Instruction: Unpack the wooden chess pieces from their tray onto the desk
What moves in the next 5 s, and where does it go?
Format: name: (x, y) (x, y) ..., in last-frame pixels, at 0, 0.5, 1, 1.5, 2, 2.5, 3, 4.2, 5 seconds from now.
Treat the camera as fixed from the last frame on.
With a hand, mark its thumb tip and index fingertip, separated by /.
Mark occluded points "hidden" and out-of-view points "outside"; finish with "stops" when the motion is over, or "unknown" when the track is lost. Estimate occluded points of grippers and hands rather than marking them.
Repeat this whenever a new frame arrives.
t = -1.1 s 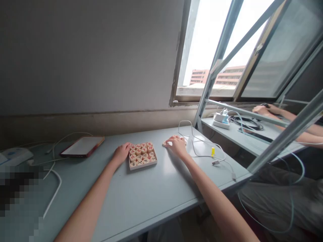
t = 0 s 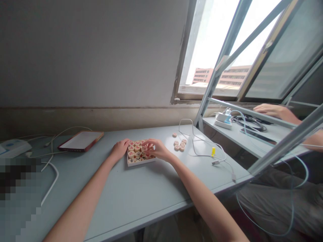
round wooden chess piece: (176, 143) (176, 143) (176, 143) (176, 143) (175, 143) (152, 145) (147, 150) (149, 150) (150, 151)
right hand: (145, 152)/(143, 147) (142, 155)/(138, 150) (141, 154)/(144, 152) (161, 141)/(162, 137) (175, 143)/(176, 140) (151, 149)/(151, 146) (146, 154)/(146, 150) (151, 153)/(148, 150) (151, 153)/(152, 150)

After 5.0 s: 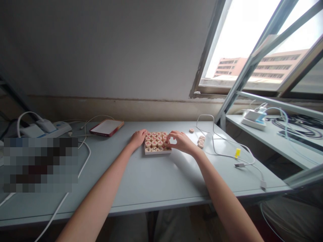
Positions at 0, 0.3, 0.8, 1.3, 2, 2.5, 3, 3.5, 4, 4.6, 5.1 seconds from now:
round wooden chess piece: (191, 130) (191, 130) (186, 132) (181, 134) (167, 135) (149, 147) stops
round wooden chess piece: hidden hidden hidden hidden (201, 145) (201, 145) (201, 145) (201, 145) (187, 141) (173, 137) (159, 143)
right hand: (168, 145)/(169, 142) (168, 145)/(169, 142) (182, 132)/(184, 125) (182, 136)/(179, 135) (167, 137)/(165, 133) (151, 153)/(147, 145) (151, 152)/(147, 145) (162, 137)/(161, 137) (189, 134)/(189, 134) (174, 137)/(168, 135) (162, 145)/(159, 140)

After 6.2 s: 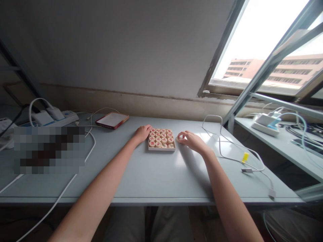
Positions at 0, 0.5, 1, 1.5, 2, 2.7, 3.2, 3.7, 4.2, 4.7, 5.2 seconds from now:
round wooden chess piece: (180, 139) (172, 136) (164, 143) stops
round wooden chess piece: (208, 138) (208, 138) (208, 138) (208, 138) (208, 138) (208, 138) (178, 138) (171, 144) stops
right hand: (180, 140)/(178, 137) (173, 138)/(172, 135) (166, 146)/(165, 142) (164, 147)/(163, 143) (165, 146)/(162, 143) (173, 136)/(174, 136) (179, 140)/(180, 138) (175, 147)/(173, 143) (171, 146)/(167, 143) (172, 147)/(169, 144) (173, 148)/(169, 144)

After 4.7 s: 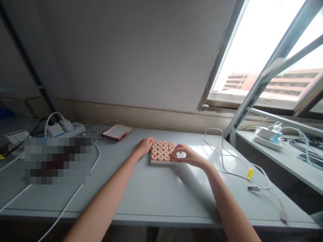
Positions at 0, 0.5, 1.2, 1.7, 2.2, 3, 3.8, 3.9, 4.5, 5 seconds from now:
orange printed chess box lid: (117, 132) (117, 132) (150, 124) (168, 136) (166, 150) (164, 159) (163, 151) (163, 149) (164, 145) (164, 145)
left hand: (154, 140)/(156, 143) (130, 136)/(128, 134) (138, 125)/(140, 124) (157, 133)/(161, 132) unknown
right hand: (175, 161)/(172, 158) (176, 162)/(172, 158) (176, 145)/(173, 139) (181, 142)/(175, 144) (181, 159)/(173, 149) (177, 161)/(179, 167) (173, 152)/(175, 158) (173, 151)/(175, 158) (175, 147)/(177, 155) (174, 147)/(175, 144)

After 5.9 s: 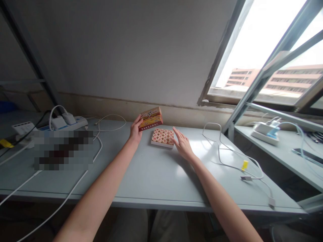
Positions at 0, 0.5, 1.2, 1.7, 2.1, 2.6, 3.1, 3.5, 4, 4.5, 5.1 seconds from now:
orange printed chess box lid: (150, 119) (163, 131) (163, 138) (165, 142) (167, 145) (165, 146) (165, 145) (166, 145) (166, 145) (167, 142) (172, 144)
left hand: (144, 120)/(141, 114) (155, 127)/(155, 119) (158, 135)/(158, 130) (159, 131)/(161, 133) (161, 135)/(159, 131) (155, 132)/(156, 133) (155, 131)/(154, 134) (155, 132)/(154, 134) (156, 133)/(156, 136) (159, 130)/(161, 127) (164, 135)/(168, 126)
right hand: (172, 138)/(173, 128) (168, 141)/(176, 125) (169, 145)/(167, 135) (176, 136)/(174, 140) (175, 136)/(177, 131) (170, 140)/(170, 134) (181, 132)/(182, 128) (179, 133)/(180, 130) (172, 137)/(170, 140) (177, 133)/(178, 126) (185, 130)/(179, 130)

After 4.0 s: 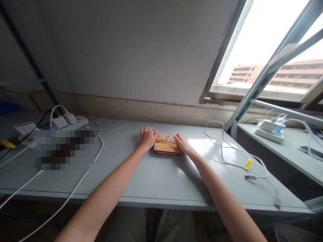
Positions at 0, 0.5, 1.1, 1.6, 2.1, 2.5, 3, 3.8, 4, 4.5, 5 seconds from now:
orange printed chess box lid: (168, 144) (168, 140) (173, 142) (174, 142) (174, 143) (174, 144) (176, 148) stops
left hand: (157, 131)/(157, 134) (160, 128)/(162, 125) (165, 133)/(169, 124) (165, 134)/(168, 126) (165, 134)/(168, 126) (163, 132)/(164, 126) (157, 128)/(158, 127) (162, 131)/(162, 131) (163, 132)/(163, 132) stops
right hand: (173, 135)/(172, 138) (179, 131)/(179, 124) (187, 128)/(180, 128) (186, 128)/(180, 130) (186, 128)/(180, 130) (184, 129)/(179, 131) (183, 130)/(179, 133) (183, 132)/(179, 135) stops

